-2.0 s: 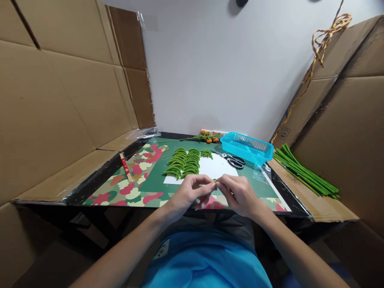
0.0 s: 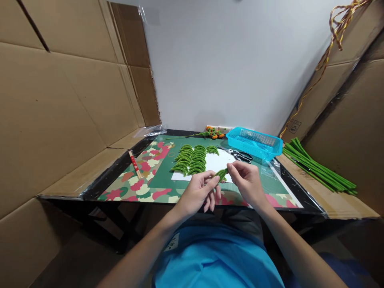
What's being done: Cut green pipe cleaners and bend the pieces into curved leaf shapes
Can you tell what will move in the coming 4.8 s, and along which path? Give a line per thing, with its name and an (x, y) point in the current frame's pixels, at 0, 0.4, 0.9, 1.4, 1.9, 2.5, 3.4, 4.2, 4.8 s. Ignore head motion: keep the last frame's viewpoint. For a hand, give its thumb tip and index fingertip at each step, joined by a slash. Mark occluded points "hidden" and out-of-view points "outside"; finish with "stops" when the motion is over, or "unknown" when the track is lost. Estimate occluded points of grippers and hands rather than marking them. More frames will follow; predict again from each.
short green pipe cleaner leaf: (220, 174) (234, 152) (242, 158) (232, 155) (235, 156) (237, 155) (211, 167) (212, 170) (210, 171)
left hand: (223, 177)/(221, 186) (244, 157)/(242, 167) (252, 162)/(249, 177) (239, 159)/(235, 176) (236, 159)/(236, 175) (235, 159)/(237, 175) (209, 168)/(210, 171) (211, 174)/(210, 173) (214, 174)/(214, 179)
right hand: (226, 165)/(227, 178) (233, 146)/(231, 147) (245, 149)/(245, 147) (236, 151)/(237, 146) (239, 151)/(238, 147) (245, 155)/(242, 151) (224, 172)/(220, 171) (221, 173)/(218, 175) (215, 173)/(211, 174)

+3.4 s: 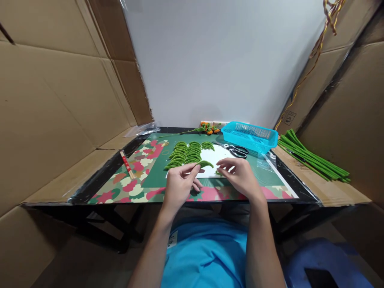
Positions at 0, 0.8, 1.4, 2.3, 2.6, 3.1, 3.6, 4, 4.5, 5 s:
short green pipe cleaner leaf: (205, 164) (205, 167) (204, 168) (203, 170) (203, 171) (202, 171) (204, 172) (206, 172) (210, 166) (206, 149)
left hand: (203, 165)/(204, 167) (205, 171)/(205, 170) (207, 171)/(209, 176) (208, 172)/(207, 179) (208, 173)/(207, 179) (207, 173)/(207, 179) (210, 174)/(209, 180) (211, 176)/(210, 178) (208, 173)/(207, 166) (207, 172)/(210, 175)
right hand: (218, 168)/(215, 167) (215, 170)/(212, 172) (209, 170)/(205, 171) (210, 174)/(204, 174) (209, 174)/(203, 175) (209, 171)/(206, 170) (211, 171)/(208, 167) (213, 174)/(210, 174) (214, 166)/(212, 167) (210, 149)/(208, 149)

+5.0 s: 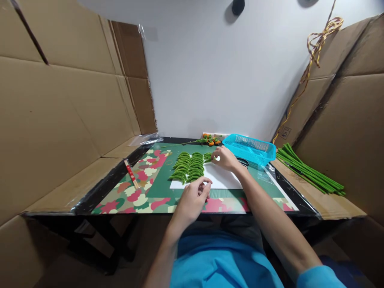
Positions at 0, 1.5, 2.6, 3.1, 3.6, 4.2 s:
right hand: (212, 159)/(210, 159) (210, 159)/(208, 157) (216, 146)/(214, 150) (244, 144)/(243, 150) unknown

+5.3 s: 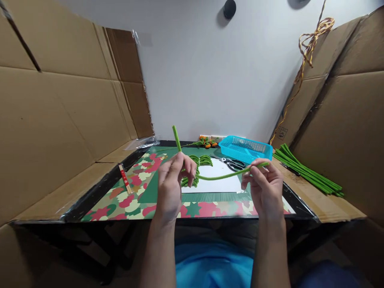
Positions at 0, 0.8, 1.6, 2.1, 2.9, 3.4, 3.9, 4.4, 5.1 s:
long green pipe cleaner: (211, 178) (223, 175) (219, 179) (223, 184) (226, 186) (230, 185) (231, 184) (231, 184) (227, 181)
left hand: (183, 153)/(189, 173) (221, 175)/(216, 196) (218, 171)/(218, 179) (221, 185)/(214, 202) (220, 181)/(216, 202) (222, 186)/(216, 205) (220, 186)/(219, 206) (218, 185)/(217, 206) (215, 181)/(211, 203)
right hand: (250, 167)/(249, 168) (232, 166)/(225, 169) (231, 167)/(226, 172) (240, 165)/(235, 167) (237, 168)/(234, 172) (243, 170)/(239, 173) (246, 169)/(242, 171) (247, 168)/(242, 170) (244, 165)/(240, 168)

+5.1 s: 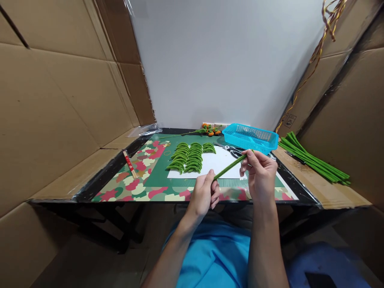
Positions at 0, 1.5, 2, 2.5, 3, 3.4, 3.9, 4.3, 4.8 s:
long green pipe cleaner: (229, 167) (230, 167) (231, 168) (235, 167) (222, 185) (207, 196) (204, 191) (210, 157) (203, 122)
black and white scissors: (235, 151) (235, 151) (235, 151) (235, 151) (235, 151) (231, 150) (236, 151) (270, 129) (222, 158)
left hand: (216, 167)/(213, 188) (218, 170)/(213, 188) (219, 171)/(213, 189) (221, 173)/(223, 187) (218, 182)/(214, 196) (215, 171)/(212, 176) (211, 168)/(213, 171) (212, 152)/(213, 154) (208, 122)/(212, 122)
right hand: (247, 151)/(243, 154) (248, 152)/(244, 156) (249, 153)/(244, 156) (251, 153)/(247, 157) (246, 153)/(244, 159) (236, 153)/(233, 148) (241, 156)/(240, 148) (263, 143)/(273, 130) (249, 169)/(209, 160)

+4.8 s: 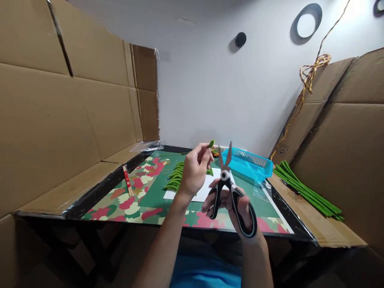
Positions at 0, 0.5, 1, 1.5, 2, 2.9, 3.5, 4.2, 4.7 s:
long green pipe cleaner: (209, 148) (213, 150) (215, 161) (207, 168) (199, 169) (196, 169) (196, 169) (223, 178) (222, 189)
black and white scissors: (227, 186) (223, 189) (224, 186) (222, 182) (218, 183) (218, 184) (220, 184) (259, 192) (259, 196)
left hand: (214, 149)/(217, 149) (216, 151)/(219, 151) (220, 162)/(221, 161) (216, 169)/(218, 166) (214, 169)/(217, 163) (205, 162)/(215, 162) (209, 159)/(214, 159) (228, 179)/(229, 180) (225, 188)/(228, 188)
right hand: (248, 197)/(212, 184) (238, 204)/(207, 188) (222, 185)/(210, 181) (222, 180)/(210, 184) (214, 184)/(206, 184) (209, 197)/(209, 189) (214, 189)/(206, 181) (258, 200)/(259, 190) (268, 205)/(260, 190)

